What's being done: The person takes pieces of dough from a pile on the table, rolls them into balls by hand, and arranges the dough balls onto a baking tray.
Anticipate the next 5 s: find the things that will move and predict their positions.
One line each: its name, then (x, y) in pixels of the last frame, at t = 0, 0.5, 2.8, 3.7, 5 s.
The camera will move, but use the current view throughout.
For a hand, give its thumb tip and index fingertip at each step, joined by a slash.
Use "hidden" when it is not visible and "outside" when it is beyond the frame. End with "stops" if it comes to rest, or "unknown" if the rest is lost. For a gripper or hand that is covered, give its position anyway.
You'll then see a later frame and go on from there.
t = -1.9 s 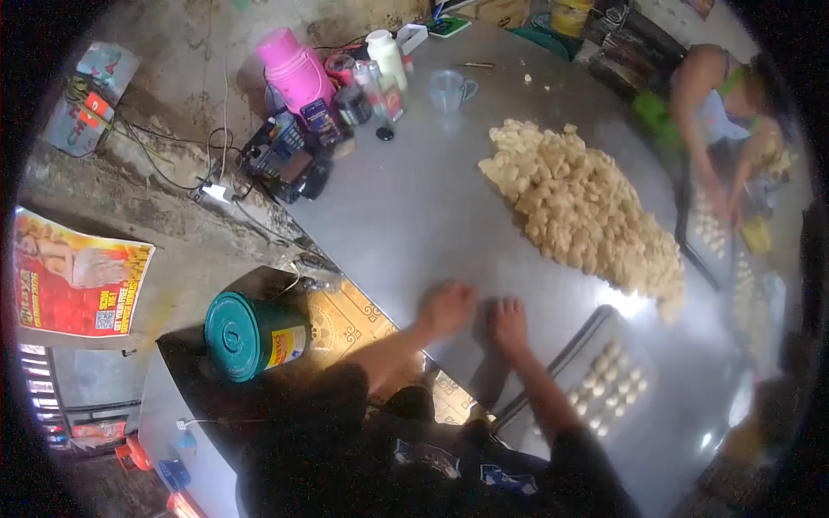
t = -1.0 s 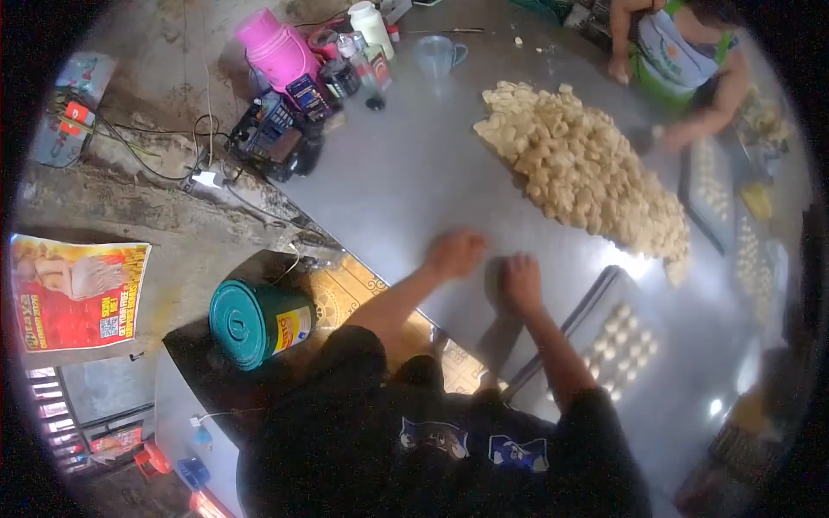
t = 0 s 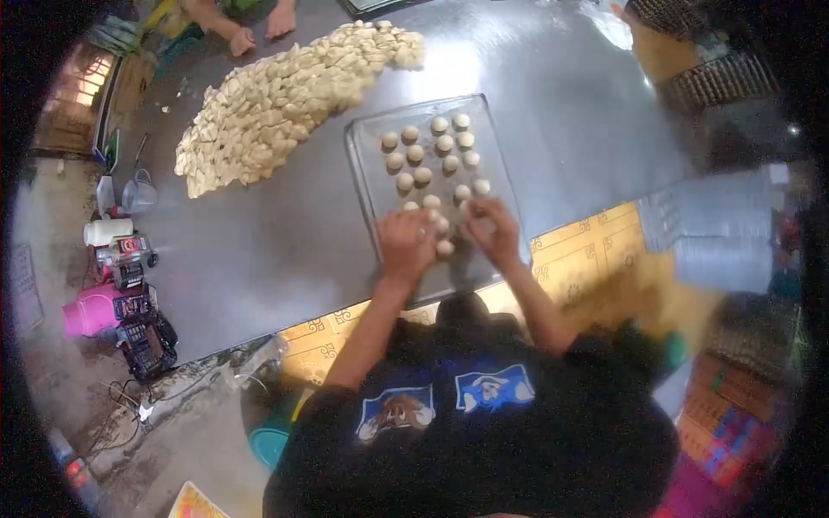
dough ball: (420, 231) (467, 211) stops
dough ball: (469, 210) (488, 207) stops
dough ball: hidden hidden (295, 296) (284, 308) (476, 238)
dough ball: hidden hidden (334, 253) (351, 254) (501, 223)
left hand: (438, 227)/(433, 216) (433, 201)/(426, 193) (289, 284)/(278, 274) (262, 299)/(263, 284) (485, 225)/(473, 212)
right hand: (472, 221)/(476, 204) (500, 216)/(504, 199) (326, 252)/(314, 239) (347, 260)/(332, 246) (498, 213)/(501, 200)

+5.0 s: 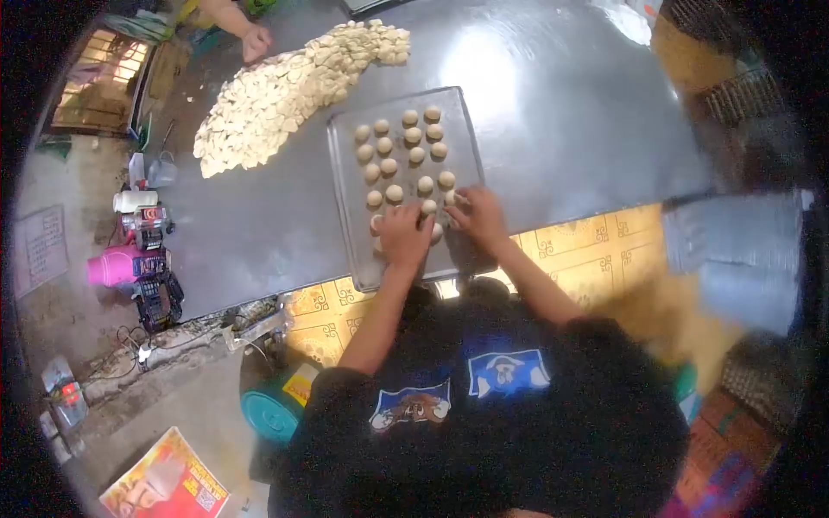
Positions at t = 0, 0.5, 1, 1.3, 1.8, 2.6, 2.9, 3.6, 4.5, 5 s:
metal baking tray: (407, 181) (407, 181) (411, 187) (410, 185) (543, 165) (660, 150) stops
left hand: (437, 216)/(426, 203) (432, 190)/(426, 184) (350, 231)/(348, 229) (339, 228)/(341, 233) (500, 197)/(494, 201) (444, 275)/(443, 279) (367, 302)/(367, 297) outside unknown
right hand: (457, 206)/(462, 193) (463, 194)/(469, 184) (498, 222)/(502, 225) (498, 212)/(501, 221) (636, 227)/(628, 229) (467, 107)/(465, 106) (393, 127)/(395, 125) (391, 187)/(396, 184) (409, 192)/(412, 191) (420, 200)/(423, 199)

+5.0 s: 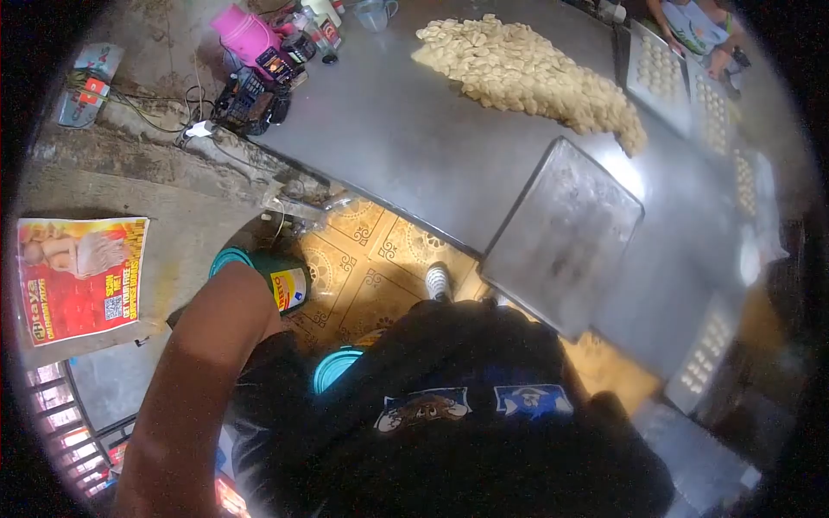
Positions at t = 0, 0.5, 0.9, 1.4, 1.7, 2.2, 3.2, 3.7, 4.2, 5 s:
metal baking tray: (565, 236) (565, 236) (565, 236) (565, 236) (565, 236) (565, 236) (565, 236) (571, 235) (569, 217) (569, 217)
dough ball: hidden hidden hidden hidden hidden hidden hidden hidden (539, 100) (423, 226)

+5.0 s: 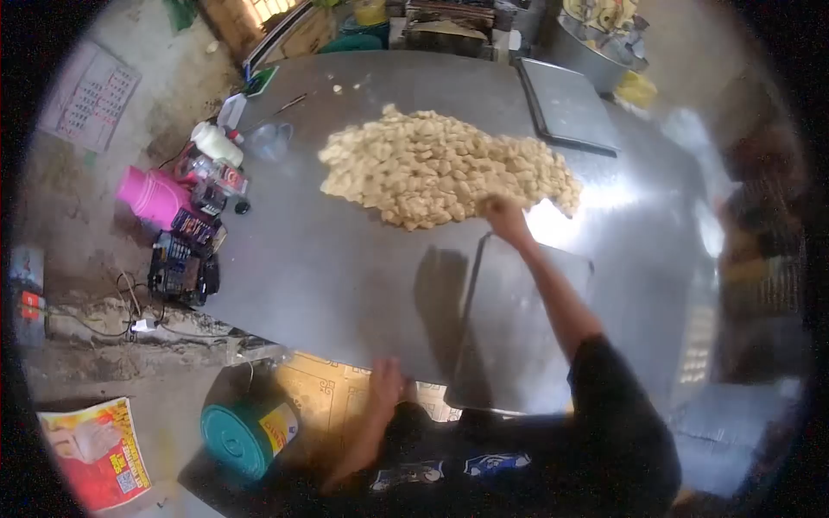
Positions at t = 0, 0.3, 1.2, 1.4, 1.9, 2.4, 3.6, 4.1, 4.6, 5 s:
dough ball: (389, 377) (371, 392) (304, 322) (342, 308) (342, 292) (340, 307) (506, 276) (512, 278) stops
dough ball: hidden (421, 184) (446, 294) (406, 286) (412, 285) (427, 295) (527, 279) stops
dough ball: hidden hidden hidden hidden hidden hidden hidden (391, 187) (413, 340) (343, 312)
dough ball: hidden hidden hidden hidden hidden hidden hidden hidden (417, 187) (430, 297)
left hand: (390, 358)/(394, 364) (373, 375)/(376, 376) (319, 311)/(314, 305) (346, 303)/(344, 297) (355, 290)/(354, 287) (355, 309)/(353, 300) (520, 281)/(516, 276) (403, 188)/(398, 183) (415, 324)/(409, 322) (349, 296)/(343, 290)
right hand: (483, 208)/(486, 207) (413, 181)/(416, 178) (430, 288)/(432, 274) (401, 292)/(398, 279) (406, 295)/(402, 279) (413, 307)/(410, 289) (532, 281)/(535, 277) (554, 350)/(558, 346) (411, 184)/(418, 181) (421, 283)/(425, 280)

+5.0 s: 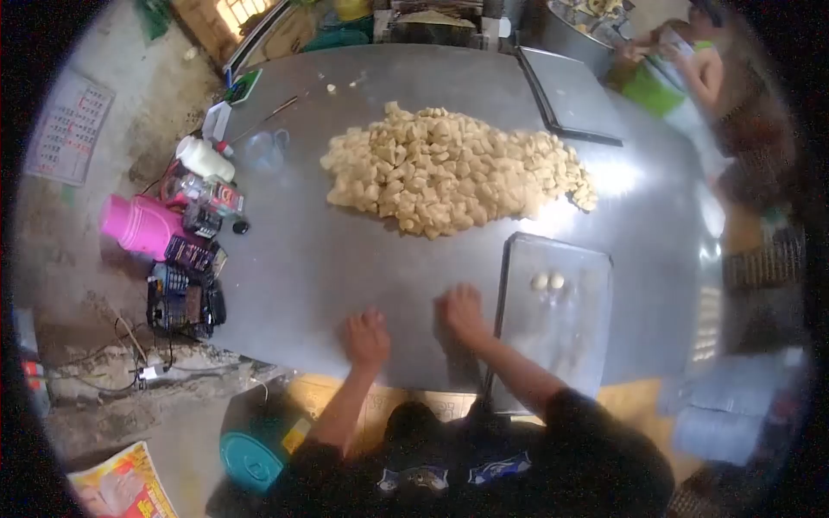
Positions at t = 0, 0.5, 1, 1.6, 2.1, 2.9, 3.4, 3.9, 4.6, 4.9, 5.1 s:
dough ball: (368, 332) (354, 297) (342, 332) (445, 315) (541, 303) stops
dough ball: (457, 307) (433, 283) (460, 326) (498, 318) (560, 301) stops
dough ball: hidden hidden hidden hidden (515, 222) (412, 304) (331, 332) (361, 347) (351, 343) (379, 314) (373, 335)
dough ball: hidden hidden hidden hidden hidden (489, 165) (490, 239) (449, 319) (463, 321) (428, 310) (458, 327)
left hand: (374, 316)/(367, 310) (354, 298)/(364, 287) (353, 320)/(358, 317) (458, 327)/(456, 311) (542, 224)/(534, 225) (425, 304)/(416, 295) (350, 326)/(339, 316) (369, 331)/(363, 324) (371, 338)/(366, 325) (395, 316)/(385, 302) (390, 333)/(385, 325)
right hand: (448, 294)/(451, 290) (425, 303)/(424, 291) (443, 334)/(443, 322) (494, 329)/(498, 314) (586, 318)/(592, 309) (487, 167)/(490, 158) (485, 236)/(483, 235) (437, 313)/(439, 305) (449, 329)/(446, 315) (421, 320)/(422, 313) (449, 338)/(449, 329)

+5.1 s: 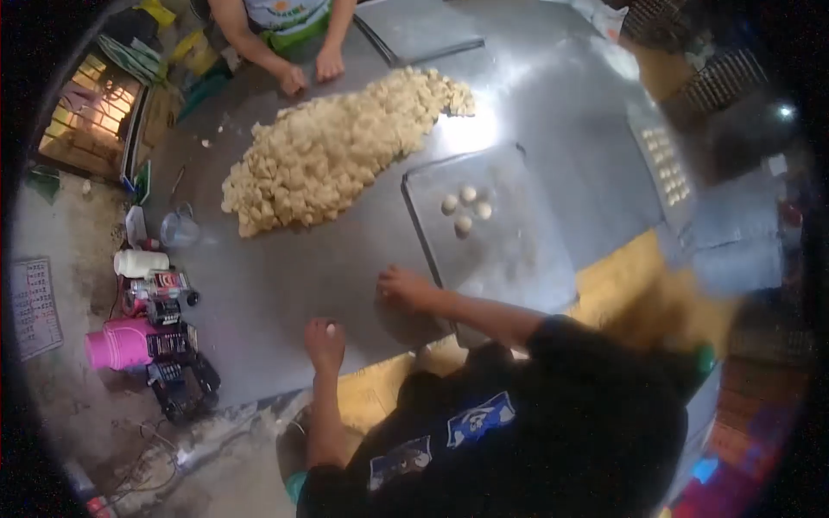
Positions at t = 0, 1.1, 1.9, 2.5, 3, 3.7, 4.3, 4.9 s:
dough ball: (329, 330) (467, 245) stops
dough ball: (394, 285) (490, 228) (488, 238) stops
dough ball: hidden hidden (334, 150) (313, 317) (333, 151) (295, 304) (323, 339) (304, 325)
dough ball: hidden hidden hidden (385, 193) (522, 297) (417, 254) (387, 290) (376, 268)
left hand: (340, 321)/(332, 317) (481, 236)/(467, 224) (349, 142)/(340, 149) (314, 299)/(319, 299) (341, 145)/(343, 143) (295, 294)/(289, 291) (324, 321)/(319, 316) (317, 318)/(314, 315)
right hand: (392, 300)/(387, 292) (491, 222)/(490, 207) (507, 241)/(509, 235) (376, 188)/(381, 192) (512, 283)/(520, 290) (410, 255)/(416, 255) (377, 290)/(371, 279) (372, 287)/(363, 276)

